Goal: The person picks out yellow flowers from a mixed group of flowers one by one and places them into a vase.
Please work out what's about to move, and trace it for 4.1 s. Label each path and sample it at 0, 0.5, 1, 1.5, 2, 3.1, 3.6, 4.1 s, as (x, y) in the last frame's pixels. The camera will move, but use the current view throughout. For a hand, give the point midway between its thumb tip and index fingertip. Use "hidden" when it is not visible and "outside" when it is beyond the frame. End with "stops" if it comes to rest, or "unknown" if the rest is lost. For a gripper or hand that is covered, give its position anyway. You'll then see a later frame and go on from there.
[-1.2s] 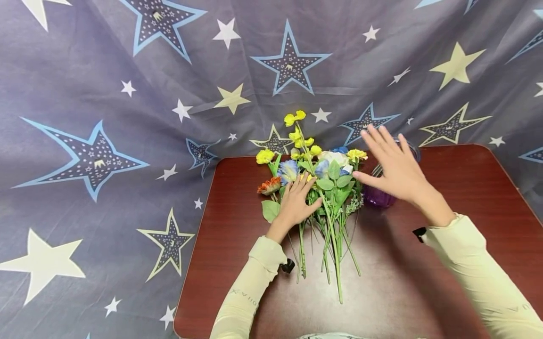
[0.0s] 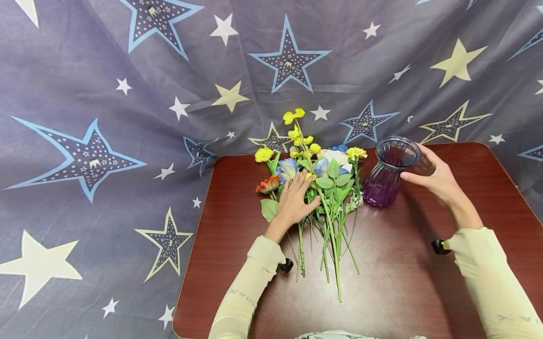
left hand: (310, 185) (309, 185) (308, 185) (309, 184) (309, 182) (310, 173) (311, 186) (311, 195)
right hand: (399, 160) (390, 165) (384, 169) (384, 172) stops

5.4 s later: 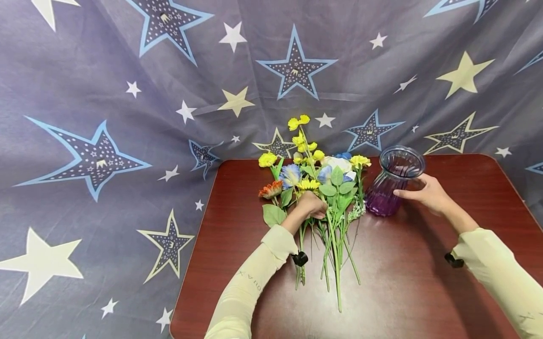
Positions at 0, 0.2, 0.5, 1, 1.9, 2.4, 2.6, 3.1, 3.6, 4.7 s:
tall yellow multi-bloom flower stem: (315, 172) (315, 173) (317, 174) (318, 175) (320, 176) (325, 177) (326, 177) (332, 174) (339, 171) (346, 161)
left hand: (317, 208) (319, 209) (320, 207) (319, 206) (321, 205) (324, 204) (325, 205) (329, 203) (333, 200) (339, 197)

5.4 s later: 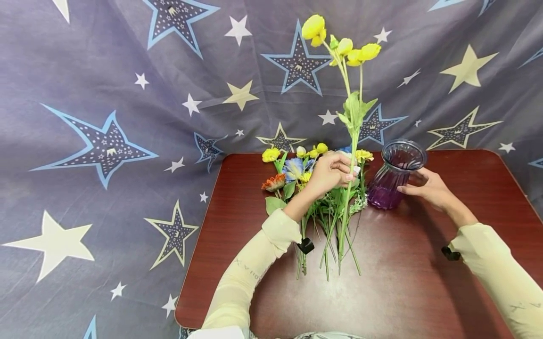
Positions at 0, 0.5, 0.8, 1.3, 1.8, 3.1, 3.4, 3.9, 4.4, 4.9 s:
tall yellow multi-bloom flower stem: (355, 137) (362, 117) (360, 106) (357, 94) (358, 77) (364, 31) (370, 27) (382, 27) (396, 36) (412, 46)
left hand: (345, 171) (351, 151) (352, 139) (351, 127) (352, 116) (365, 60) (370, 55) (380, 58) (391, 66) (404, 80)

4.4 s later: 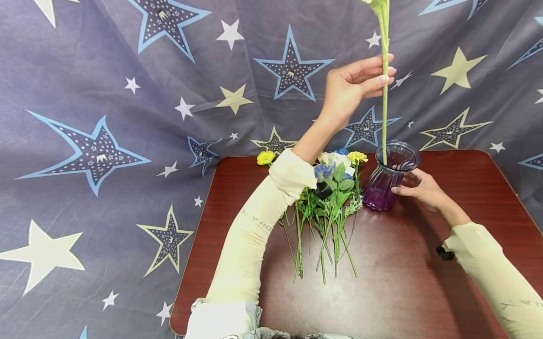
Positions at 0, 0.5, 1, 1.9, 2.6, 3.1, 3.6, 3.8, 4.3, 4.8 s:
tall yellow multi-bloom flower stem: (385, 40) (401, 49) (413, 58) (425, 83) (411, 90) (403, 96) (402, 102) (399, 104) (400, 108) (397, 108)
left hand: (381, 69) (394, 82) (402, 93) (407, 116) (398, 120) (390, 124) (387, 129) (387, 130) stops

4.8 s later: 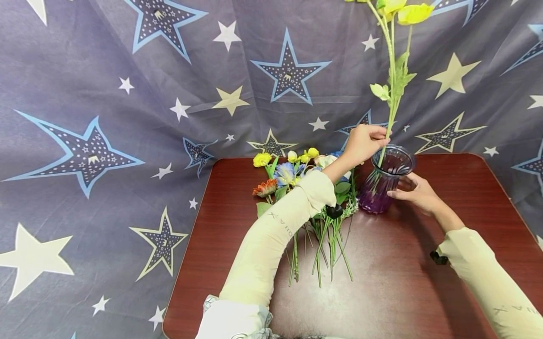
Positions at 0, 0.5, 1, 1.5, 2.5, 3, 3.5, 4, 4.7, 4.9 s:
left hand: (381, 137) (378, 138) (376, 138) (376, 138) (373, 137) (364, 137) (353, 145) (350, 168) (346, 190) (346, 195)

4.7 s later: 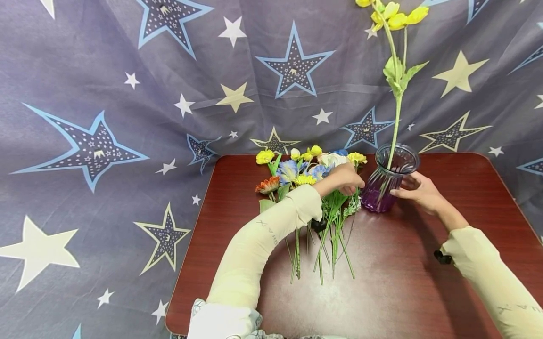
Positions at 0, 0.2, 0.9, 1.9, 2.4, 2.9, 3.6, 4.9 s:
left hand: (350, 188) (350, 193) (349, 209) (348, 218) (345, 221) (343, 225) (343, 222) (352, 213)

